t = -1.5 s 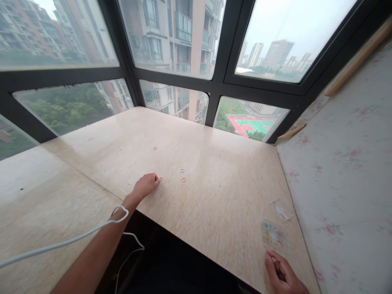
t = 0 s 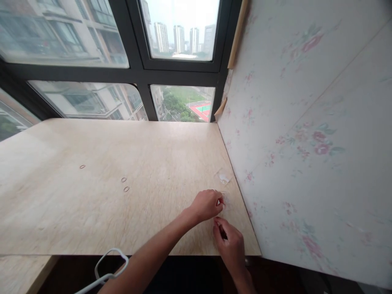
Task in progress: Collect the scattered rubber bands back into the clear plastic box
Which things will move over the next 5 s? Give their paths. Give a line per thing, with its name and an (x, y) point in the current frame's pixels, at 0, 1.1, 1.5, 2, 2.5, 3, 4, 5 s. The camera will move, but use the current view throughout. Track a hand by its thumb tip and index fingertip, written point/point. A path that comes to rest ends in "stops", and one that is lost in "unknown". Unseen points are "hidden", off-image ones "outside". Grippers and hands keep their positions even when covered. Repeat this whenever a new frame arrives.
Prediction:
dark rubber band: (126, 189) (126, 189) (126, 189) (142, 197) (207, 201) hidden hidden hidden
left hand: (220, 206)/(221, 207) (148, 212)/(152, 212) (131, 209)/(136, 212) (135, 211)/(141, 213) (135, 210)/(140, 209) (139, 209)/(142, 208) (125, 181)/(125, 184) (226, 204)/(227, 198)
right hand: (217, 224)/(214, 221) (178, 223)/(181, 220) (126, 194)/(125, 187) (143, 195)/(143, 196) (205, 201)/(209, 203) (228, 208)/(230, 208) (215, 224)/(219, 219) (216, 224)/(213, 222)

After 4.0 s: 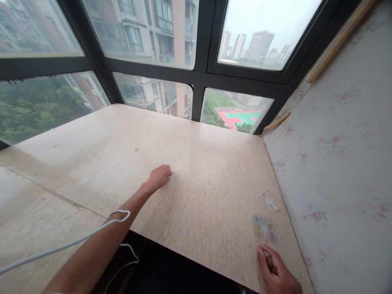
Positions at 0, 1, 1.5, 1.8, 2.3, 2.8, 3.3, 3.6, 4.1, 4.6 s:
red rubber band: (137, 149) (137, 149) (137, 149) (137, 149) (137, 149) (141, 156) (164, 166) (217, 193) (276, 235) hidden
left hand: (171, 173)/(170, 175) (279, 236)/(279, 228) (218, 206)/(218, 207) (179, 198)/(181, 200) (176, 200)/(178, 203) (177, 199)/(179, 201) (176, 196)/(179, 199) (176, 197)/(179, 199) (180, 198)/(180, 199) (181, 197)/(180, 198)
right hand: (260, 253)/(262, 248) (266, 254)/(261, 250) (263, 255)/(260, 251) (233, 236)/(233, 234) (138, 157)/(137, 150) (140, 159)/(144, 158) (165, 170)/(165, 168) (216, 191)/(219, 196) (280, 238)/(282, 240) (267, 201)/(272, 189)

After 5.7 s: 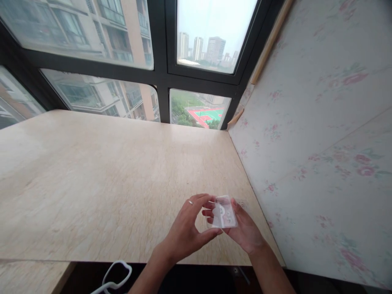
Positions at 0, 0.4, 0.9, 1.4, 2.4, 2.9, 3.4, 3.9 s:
clear plastic box lid: (223, 212) (234, 212) (246, 212) (242, 209) (239, 208) stops
left hand: (219, 230)/(214, 199) (227, 226)/(225, 194) (244, 222)/(243, 197) (245, 218)/(241, 196) (241, 217)/(236, 196) (239, 218)/(233, 197) (234, 218)/(233, 197) (237, 217)/(231, 195)
right hand: (231, 198)/(211, 199) (239, 231)/(243, 197) (251, 221)/(254, 197) (246, 217)/(247, 197) (245, 216)/(245, 197) (245, 215)/(243, 200) (244, 215)/(246, 196) (237, 213)/(235, 198)

